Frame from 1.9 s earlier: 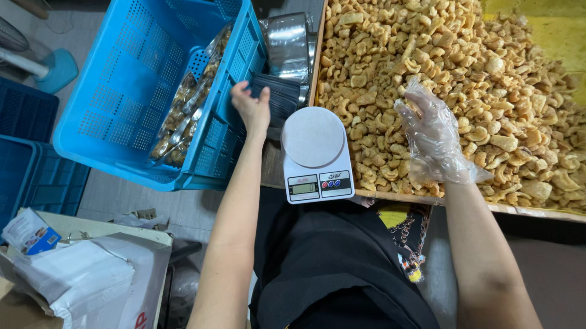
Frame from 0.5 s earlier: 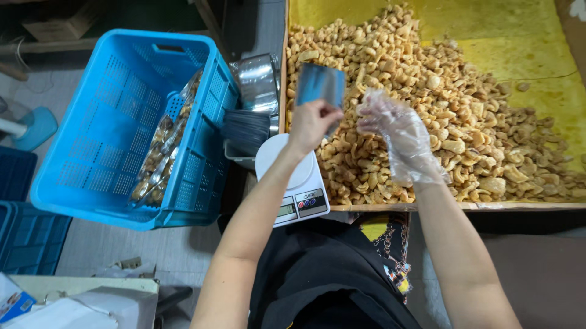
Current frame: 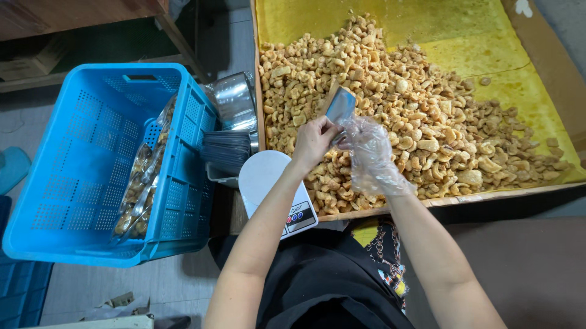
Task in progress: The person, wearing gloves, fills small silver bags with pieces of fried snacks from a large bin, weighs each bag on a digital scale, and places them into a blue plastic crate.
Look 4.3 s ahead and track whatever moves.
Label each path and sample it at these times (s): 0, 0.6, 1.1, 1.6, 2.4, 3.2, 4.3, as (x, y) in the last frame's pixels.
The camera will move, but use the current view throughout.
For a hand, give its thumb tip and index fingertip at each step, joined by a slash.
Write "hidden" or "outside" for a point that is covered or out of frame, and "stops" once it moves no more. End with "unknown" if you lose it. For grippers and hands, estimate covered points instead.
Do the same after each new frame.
silver pouch with clear front: (340, 110) (336, 115) (339, 115) (342, 112) (335, 134) (333, 131) (351, 137)
left hand: (339, 128)/(334, 134) (338, 133)/(345, 129) (327, 135)/(335, 106) (331, 150)/(324, 113) (287, 136)/(283, 124) (285, 132)/(278, 123) (293, 139)/(296, 143)
right hand: (344, 123)/(337, 125) (341, 126)/(342, 127) (348, 118)/(349, 120) (350, 115)/(353, 121) (368, 144)/(370, 136) (365, 141)/(362, 128) (402, 134)/(394, 134)

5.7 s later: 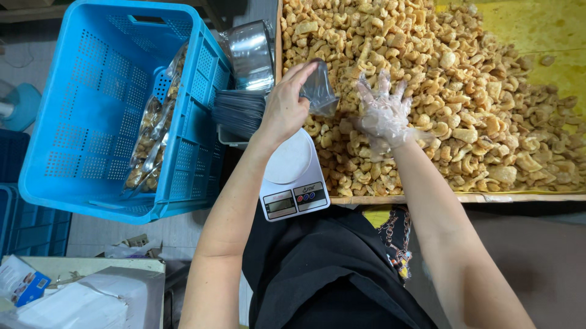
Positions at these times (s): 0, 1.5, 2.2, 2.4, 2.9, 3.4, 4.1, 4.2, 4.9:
silver pouch with clear front: (318, 90) (358, 84) (363, 85) (363, 82) (367, 83) (366, 83) (354, 83) (349, 82) (343, 81)
handful of fried snacks: hidden (415, 38) (386, 37) (398, 17) (388, 15) (400, 18) hidden hidden hidden
left hand: (299, 100)/(314, 63) (364, 73)/(362, 39) (367, 77)/(366, 36) (366, 77)/(363, 36) (365, 77)/(365, 32) (369, 80)/(366, 39) (347, 81)/(351, 39) (340, 81)/(342, 37) (336, 78)/(336, 37)
right hand: (346, 120)/(361, 78) (400, 25)/(401, 14) (365, 29)/(371, 27) (371, 23)/(378, 22) outside outside (402, 75)/(402, 71) (384, 127)/(394, 110) (388, 136)/(368, 125)

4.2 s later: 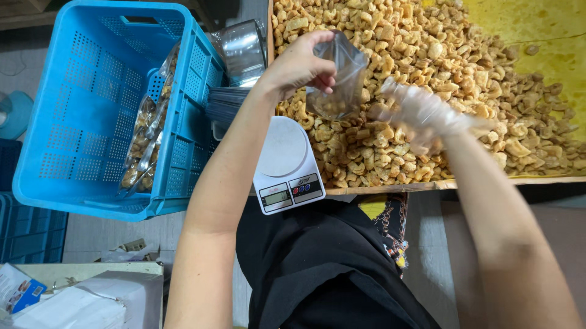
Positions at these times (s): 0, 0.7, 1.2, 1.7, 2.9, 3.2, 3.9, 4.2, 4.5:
silver pouch with clear front: (339, 77) (333, 76) (342, 74) (353, 72) (362, 81) (352, 79) stops
handful of fried snacks: hidden hidden hidden hidden hidden hidden hidden (409, 65) (381, 21)
left hand: (330, 75)/(331, 35) (326, 73)/(325, 35) (333, 81)/(332, 34) (348, 80)/(349, 32) (360, 80)/(367, 40) (343, 82)/(343, 41) (347, 86)/(348, 48) (347, 84)/(348, 41) (353, 75)/(351, 36)
right hand: (374, 120)/(384, 104) (380, 131)/(360, 121) (369, 142)/(360, 120) (395, 72)/(391, 68) (394, 25)/(379, 5) (428, 70)/(426, 59) (406, 99)/(393, 70) (395, 71)/(393, 69) (359, 15)/(365, 8)

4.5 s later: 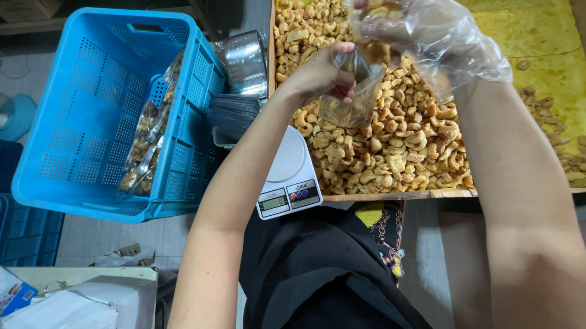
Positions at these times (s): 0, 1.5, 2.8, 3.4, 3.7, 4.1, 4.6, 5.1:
silver pouch with clear front: (353, 89) (329, 87) (354, 88) (358, 89) (342, 84) (343, 88) (348, 86) (354, 90)
left hand: (352, 83)/(350, 46) (322, 86)/(324, 50) (349, 77)/(358, 42) (346, 79)/(361, 47) (331, 80)/(336, 44) (333, 84)/(339, 49) (340, 83)/(345, 45) (352, 81)/(355, 47)
right hand: (357, 26)/(363, 20) (369, 130)/(362, 115) (378, 77)/(352, 75) (413, 61)/(361, 65) (408, 132)/(403, 124) (396, 138)/(386, 127) (416, 98)/(407, 85) (375, 56)/(370, 33)

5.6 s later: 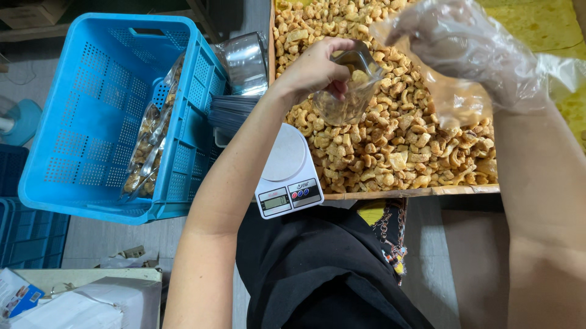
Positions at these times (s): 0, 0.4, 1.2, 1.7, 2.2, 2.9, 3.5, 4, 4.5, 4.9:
silver pouch with clear front: (351, 85) (299, 91) (265, 127) (260, 125) stops
handful of fried snacks: hidden hidden hidden hidden hidden hidden (371, 113) (284, 108) (280, 90) hidden
left hand: (343, 79)/(350, 43) (284, 94)/(290, 49) (256, 130)/(254, 99) (187, 198)/(177, 192) (225, 245)/(218, 241) (230, 226)/(215, 218) (231, 235)/(222, 229) (225, 226)/(218, 219) (224, 220)/(215, 214) (199, 192)/(203, 191)
right hand: (413, 42)/(395, 39) (404, 100)/(400, 91) (363, 131)/(358, 120) (359, 135)/(361, 118) (270, 99)/(266, 71) (359, 154)/(363, 139) (378, 104)/(370, 98) (274, 117)/(256, 105) (275, 107)/(264, 79) (318, 77)/(299, 70)

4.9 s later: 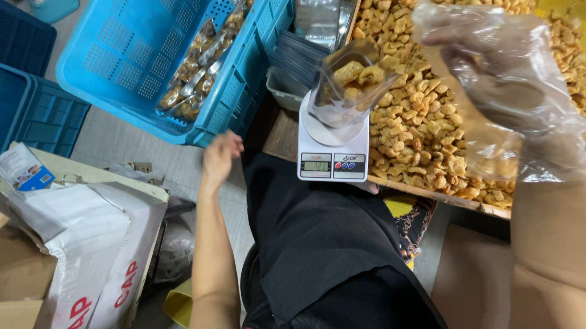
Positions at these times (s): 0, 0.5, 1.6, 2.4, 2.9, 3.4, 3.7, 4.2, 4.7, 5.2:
silver pouch with clear front: (350, 87) (349, 92) (468, 29) (452, 44) (394, 185) (383, 207) (396, 210) (389, 209) (416, 71) (459, 2)
left hand: (233, 139)/(237, 139) (345, 114)/(351, 61) outside outside (416, 125)/(393, 121) (388, 172)/(393, 161) (399, 180)/(405, 165) (393, 166)/(389, 161) (412, 15)/(399, 13) (447, 85)/outside
right hand: (441, 55)/(425, 40) (442, 117)/(437, 105) (469, 89)/(456, 81) (465, 100)/(444, 92) (438, 139)/(428, 122) (417, 160)/(408, 148) (427, 179)/(415, 152) (413, 167)/(411, 159) (470, 145)/(438, 138) (481, 81)/(457, 61)

